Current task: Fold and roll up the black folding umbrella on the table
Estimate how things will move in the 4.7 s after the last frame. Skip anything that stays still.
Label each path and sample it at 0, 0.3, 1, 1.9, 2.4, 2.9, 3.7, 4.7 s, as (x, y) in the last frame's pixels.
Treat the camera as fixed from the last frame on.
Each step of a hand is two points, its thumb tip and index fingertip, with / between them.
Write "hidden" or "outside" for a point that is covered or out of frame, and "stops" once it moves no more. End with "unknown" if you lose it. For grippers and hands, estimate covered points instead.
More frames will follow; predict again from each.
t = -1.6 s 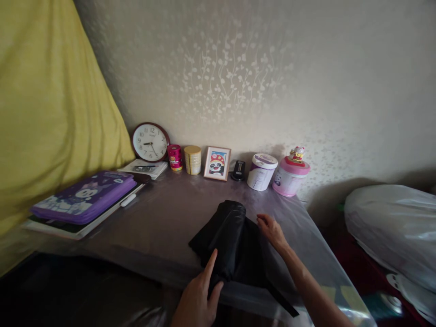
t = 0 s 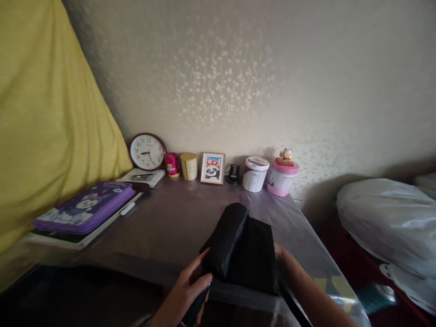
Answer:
black folding umbrella: (235, 247) (228, 245) (224, 243) (226, 244) (224, 243) (223, 243) stops
left hand: (211, 270)/(206, 248) (210, 269)/(204, 248) (213, 270)/(205, 248) (218, 275)/(209, 251) (215, 273)/(206, 250) (214, 276)/(205, 250) stops

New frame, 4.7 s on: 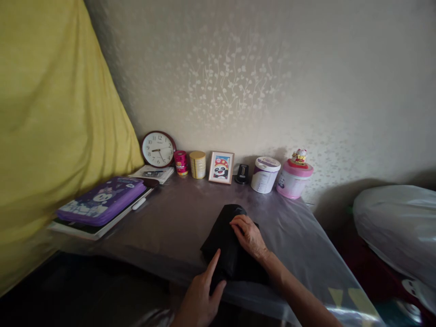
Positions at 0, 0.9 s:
right hand: (235, 224)/(229, 224) (256, 217)/(253, 221)

